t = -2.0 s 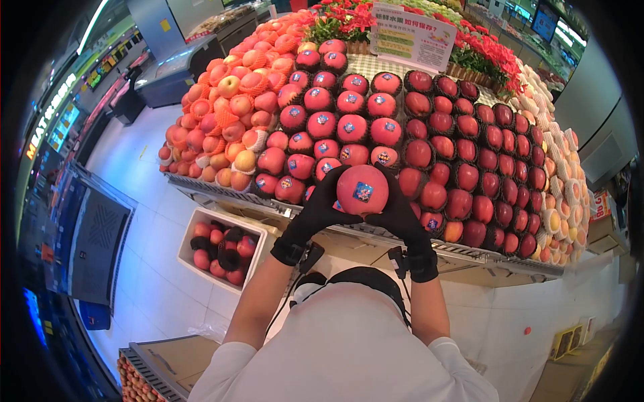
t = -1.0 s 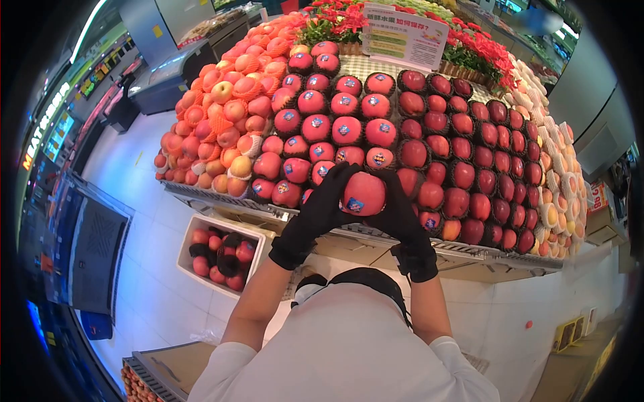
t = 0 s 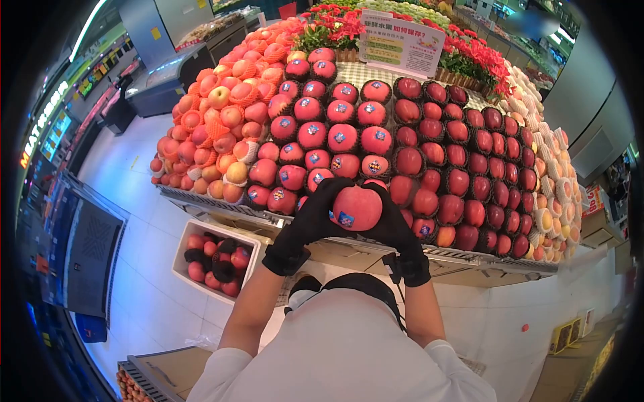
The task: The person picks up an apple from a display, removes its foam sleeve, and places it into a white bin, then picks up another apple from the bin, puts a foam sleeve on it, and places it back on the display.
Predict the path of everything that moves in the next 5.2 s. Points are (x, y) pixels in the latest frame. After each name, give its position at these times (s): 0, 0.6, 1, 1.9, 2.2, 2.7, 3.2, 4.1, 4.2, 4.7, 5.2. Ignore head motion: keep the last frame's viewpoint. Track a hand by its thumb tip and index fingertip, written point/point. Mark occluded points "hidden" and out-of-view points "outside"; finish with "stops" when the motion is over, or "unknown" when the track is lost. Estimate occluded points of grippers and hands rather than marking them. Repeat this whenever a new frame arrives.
large red apple with blue stickers: (357, 208) (361, 207) (356, 204) (349, 208) (343, 197) (347, 202) (338, 199) (334, 200) (336, 202) (364, 193) (365, 205)
left hand: (355, 231)/(352, 185) (356, 226)/(354, 179) (352, 222)/(349, 182) (349, 228)/(347, 184) (345, 224)/(335, 176) (333, 220)/(341, 193) (341, 223)/(326, 180) (317, 197)/(327, 204) (317, 198)/(327, 205) (344, 221)/(347, 215) (364, 230)/(357, 181)
right hand: (356, 227)/(364, 185) (356, 225)/(368, 189) (365, 227)/(377, 180) (348, 223)/(353, 188) (350, 224)/(365, 173) (343, 230)/(358, 178) (356, 216)/(359, 185) (335, 226)/(347, 177) (334, 226)/(344, 177) (376, 195)/(376, 178) (380, 199)/(373, 185)

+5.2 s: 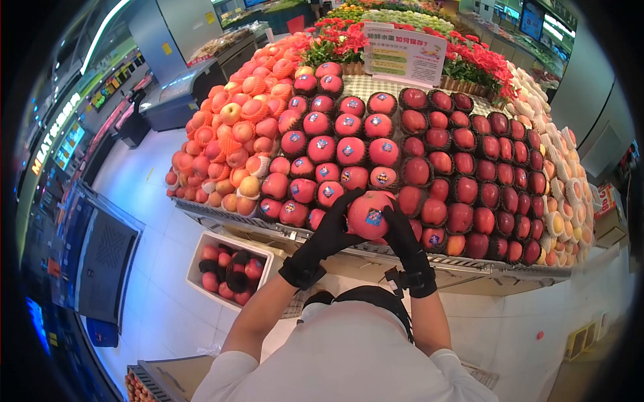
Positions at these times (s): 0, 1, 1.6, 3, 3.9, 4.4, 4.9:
large red apple with blue stickers: (370, 215) (361, 215) (324, 221) (284, 229) (328, 201) (375, 191) (384, 185)
black foam net sleeve: (236, 280) (236, 280) (236, 280) (207, 250) (286, 192) (330, 180) (334, 173)
left hand: (370, 240)/(362, 192) (362, 240)/(353, 194) (296, 248)/(290, 233) (214, 259)/(212, 252) (289, 202)/(287, 190) (328, 189)/(325, 173) (327, 180)/(328, 169)
right hand: (384, 209)/(379, 196) (361, 237)/(371, 192) (327, 232)/(327, 208) (283, 236)/(290, 221) (328, 208)/(333, 195) (378, 196)/(378, 189) (384, 188)/(386, 182)

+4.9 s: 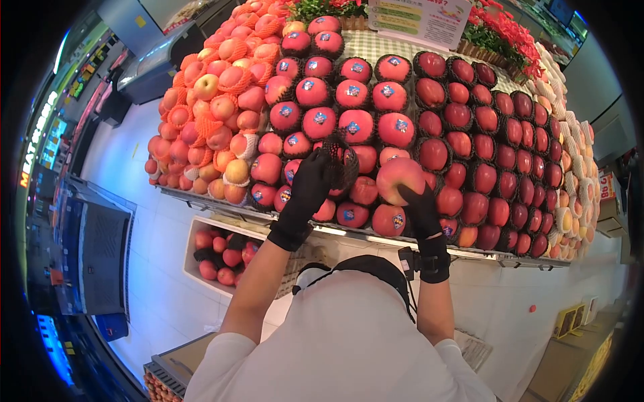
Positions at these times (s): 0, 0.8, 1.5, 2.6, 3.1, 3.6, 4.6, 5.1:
large red apple with blue stickers: (401, 181) (372, 169) (367, 152) (365, 151) (358, 153) (350, 156) (339, 167) (339, 168)
black foam net sleeve: (340, 165) (340, 143) (340, 145) (350, 139) (344, 147) (345, 146) (341, 170) (341, 170)
left hand: (331, 172)/(331, 158) (332, 161)/(332, 149) (328, 167)/(338, 141) (338, 157)/(338, 139) (335, 160)/(339, 145) (338, 167)/(344, 154) (316, 165)/(340, 163) (326, 170)/(341, 164)
right hand: (401, 186)/(402, 175) (367, 184)/(384, 154) (349, 166)/(378, 137) (343, 164)/(367, 134) (338, 169)/(362, 136) (335, 173)/(373, 132) (368, 166)/(373, 163) (366, 169)/(369, 162)

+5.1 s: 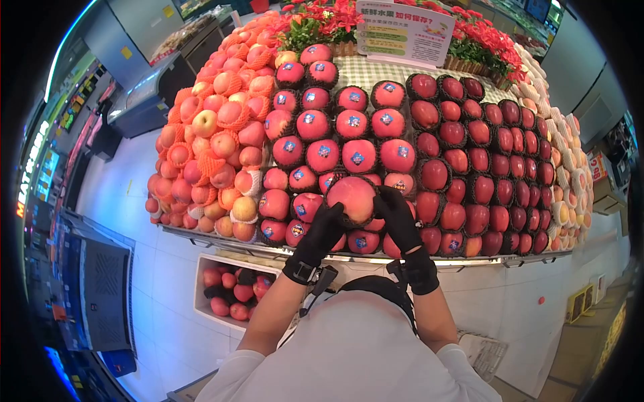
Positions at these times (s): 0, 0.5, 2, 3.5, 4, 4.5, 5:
black foam net sleeve: (354, 203) (351, 201) (345, 192) (342, 192) (341, 189) (346, 192) (357, 198)
left hand: (340, 204)/(352, 196) (340, 208)/(345, 197) (342, 215)/(341, 192) (338, 211)/(337, 189) (349, 217)/(333, 184) (352, 222)/(338, 182) (340, 209)/(334, 182)
right hand: (377, 199)/(378, 191) (378, 195)/(378, 196) (368, 196)/(372, 183) (368, 197)/(368, 191) (370, 196)/(372, 190) (366, 201)/(367, 183) (372, 207)/(368, 192)

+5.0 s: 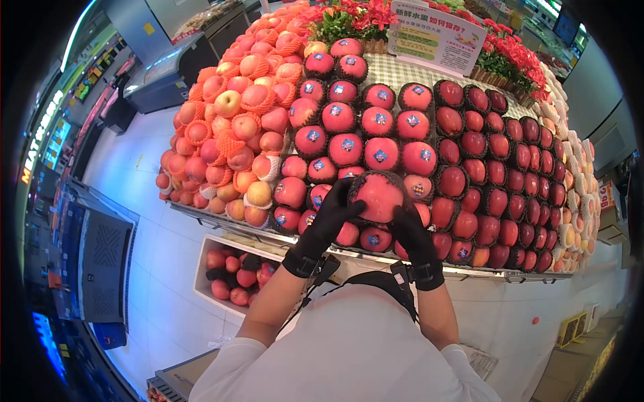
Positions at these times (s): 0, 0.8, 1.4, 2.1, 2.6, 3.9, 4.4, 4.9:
left hand: (362, 205)/(358, 177) (349, 211)/(351, 189) (356, 202)/(369, 193) (364, 202)/(372, 192) (369, 204)/(367, 185) (351, 191)/(354, 190) (352, 189)/(353, 186) (361, 205)/(365, 185)
right hand: (392, 206)/(389, 191) (391, 201)/(387, 185) (394, 187)/(393, 188) (396, 192)/(396, 191) (376, 201)/(391, 178) (391, 197)/(392, 177) (401, 203)/(395, 185) (389, 205)/(391, 184)

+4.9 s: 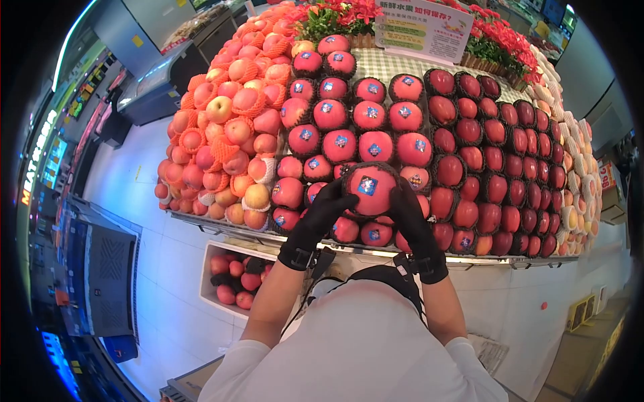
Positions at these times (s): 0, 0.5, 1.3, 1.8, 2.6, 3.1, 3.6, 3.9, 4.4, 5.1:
large red apple with blue stickers: (371, 191) (365, 197) (364, 191) (371, 183) (370, 188) (389, 186) (381, 190) (378, 194) (380, 201) (383, 190)
black foam net sleeve: (370, 189) (365, 193) (363, 190) (366, 185) (367, 190) (381, 186) (381, 190) (378, 194) (381, 200) (390, 187)
left hand: (356, 200)/(360, 179) (360, 208)/(356, 180) (365, 196)/(361, 179) (348, 187)/(351, 177) (336, 185)/(341, 183) (356, 195)/(358, 186) (385, 220)/(368, 162) (385, 223)/(371, 168) (378, 228)/(372, 166) (386, 218)/(365, 171)
right hand: (385, 198)/(387, 177) (389, 190)/(385, 183) (386, 189)/(388, 176) (391, 180)/(381, 173) (398, 181)/(375, 174) (393, 204)/(389, 182) (387, 202)/(396, 171) (385, 225)/(393, 173) (400, 194)/(387, 179) (410, 194)/(394, 174)

